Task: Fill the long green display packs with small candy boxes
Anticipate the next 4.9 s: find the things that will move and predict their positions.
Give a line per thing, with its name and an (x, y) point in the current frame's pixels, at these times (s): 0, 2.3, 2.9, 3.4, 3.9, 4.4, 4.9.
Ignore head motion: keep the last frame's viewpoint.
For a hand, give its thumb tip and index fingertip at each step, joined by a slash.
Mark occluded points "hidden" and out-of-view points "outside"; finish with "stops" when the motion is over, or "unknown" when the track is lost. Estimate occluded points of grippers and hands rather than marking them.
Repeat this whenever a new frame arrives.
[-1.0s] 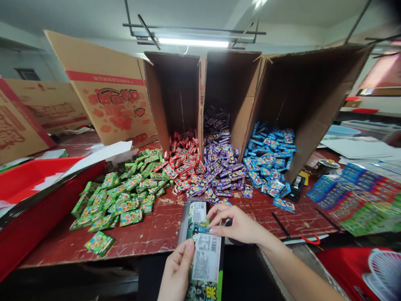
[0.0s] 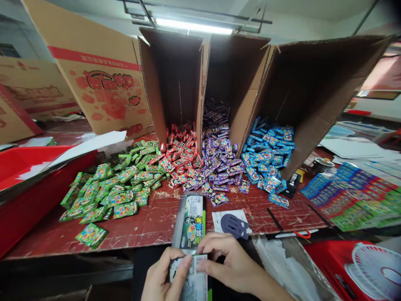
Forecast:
long green display pack: (191, 283) (192, 248) (187, 250) (192, 252) (197, 254) (203, 256) (202, 295)
small green candy box: hidden hidden hidden hidden (180, 195) (205, 224) (197, 238)
left hand: (187, 262)/(185, 271) (190, 234)/(176, 231) (186, 238)/(175, 235) unknown
right hand: (197, 275)/(199, 269) (193, 191)/(194, 184) (188, 226)/(184, 230) (141, 186)/(133, 178) (176, 193)/(176, 186) (204, 217)/(199, 211) (210, 244)/(204, 236)

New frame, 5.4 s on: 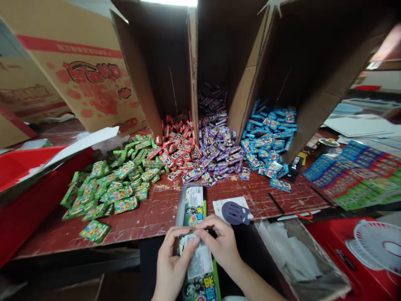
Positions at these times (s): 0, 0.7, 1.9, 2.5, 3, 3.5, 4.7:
long green display pack: (200, 273) (207, 274) (221, 265) (213, 277) (220, 258) (207, 270) (207, 272)
left hand: (190, 237)/(186, 232) (205, 229)/(204, 226) (227, 226)/(226, 217) (226, 232)/(217, 220) (215, 266)/(209, 224) (202, 251)/(190, 232) (198, 225)/(201, 222)
right hand: (198, 229)/(199, 228) (214, 221)/(211, 223) (218, 198)/(212, 184) (220, 223)/(216, 198) (226, 216)/(223, 189) (223, 237)/(234, 202) (214, 219)/(217, 199)

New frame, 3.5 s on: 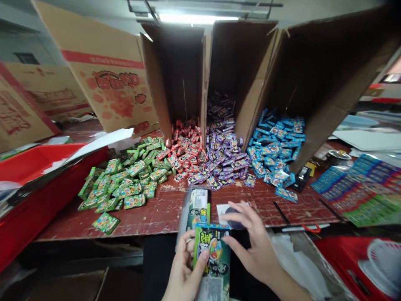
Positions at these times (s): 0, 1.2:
left hand: (208, 247)/(198, 229) (205, 223)/(208, 222)
right hand: (229, 237)/(241, 205) (221, 219)/(224, 202)

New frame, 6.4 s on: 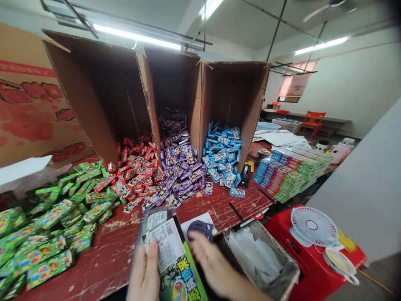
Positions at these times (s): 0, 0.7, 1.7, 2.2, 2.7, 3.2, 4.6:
long green display pack: (175, 266) (161, 279) outside outside outside (132, 290) (151, 297)
small blue candy box: (237, 192) (231, 204) (140, 236) (150, 253) hidden hidden hidden
small purple candy box: hidden hidden hidden hidden hidden (159, 197) (163, 213)
left hand: (154, 243)/(155, 236) (145, 253)/(150, 248) (132, 287)/(148, 273) (143, 272)/(156, 264) (127, 273)/(137, 270) (110, 279)/(122, 271) (138, 271)/(149, 262)
right hand: (202, 234)/(194, 227) (235, 197)/(227, 196) (158, 236)/(157, 213) (160, 255)/(155, 244) (159, 226)/(160, 224) (164, 188)/(165, 190) (168, 206)/(166, 195)

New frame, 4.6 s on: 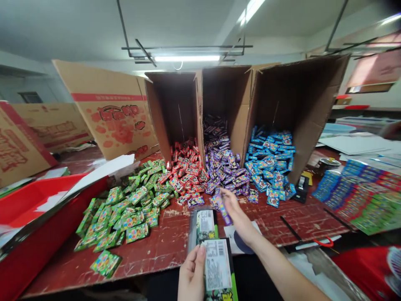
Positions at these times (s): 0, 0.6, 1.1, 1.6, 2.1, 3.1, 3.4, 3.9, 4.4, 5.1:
long green display pack: (217, 274) (198, 255) (196, 273) (193, 295) (186, 297) (168, 293) (185, 289) (210, 298) (208, 294) (217, 290)
small red candy box: hidden hidden (209, 198) (198, 235) (198, 237) hidden hidden hidden hidden hidden
small green candy box: hidden hidden hidden hidden hidden (152, 230) (197, 215) (207, 238) (203, 241) (205, 246)
left hand: (206, 248)/(211, 245) (196, 248)/(202, 247) unknown
right hand: (227, 201)/(221, 191) (203, 200)/(203, 202) (212, 200)/(210, 194) (207, 229)/(201, 226) (189, 229)/(188, 232) (156, 223)/(151, 225) (202, 212)/(200, 207) (205, 233)/(195, 231) (205, 247)/(203, 239) (213, 250)/(213, 248)

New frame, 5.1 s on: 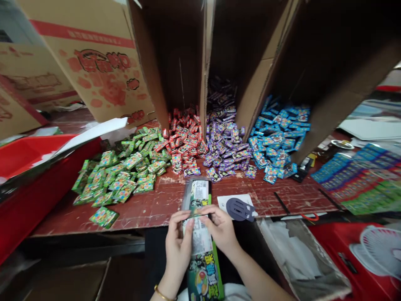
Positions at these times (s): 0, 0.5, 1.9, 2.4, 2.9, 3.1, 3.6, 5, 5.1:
long green display pack: (204, 259) (225, 262) (233, 193) stops
white sticker sheet: (235, 207) (235, 207) (246, 202) (248, 209) (251, 219) (247, 220) (250, 225) (241, 219) (241, 219)
left hand: (192, 223)/(189, 218) (198, 218)/(199, 218) (247, 197)/(239, 193) (248, 200)/(244, 196) (248, 203)/(245, 210) (247, 202)/(243, 214) (242, 196)/(224, 214) (232, 191)/(226, 201) (235, 193)/(227, 202)
right hand: (203, 218)/(204, 215) (208, 213)/(207, 213) (262, 195)/(261, 192) (273, 196)/(271, 200) (275, 193)/(270, 204) (271, 202)/(266, 194) (274, 191)/(273, 205) (278, 186)/(274, 202) (277, 185)/(273, 201)

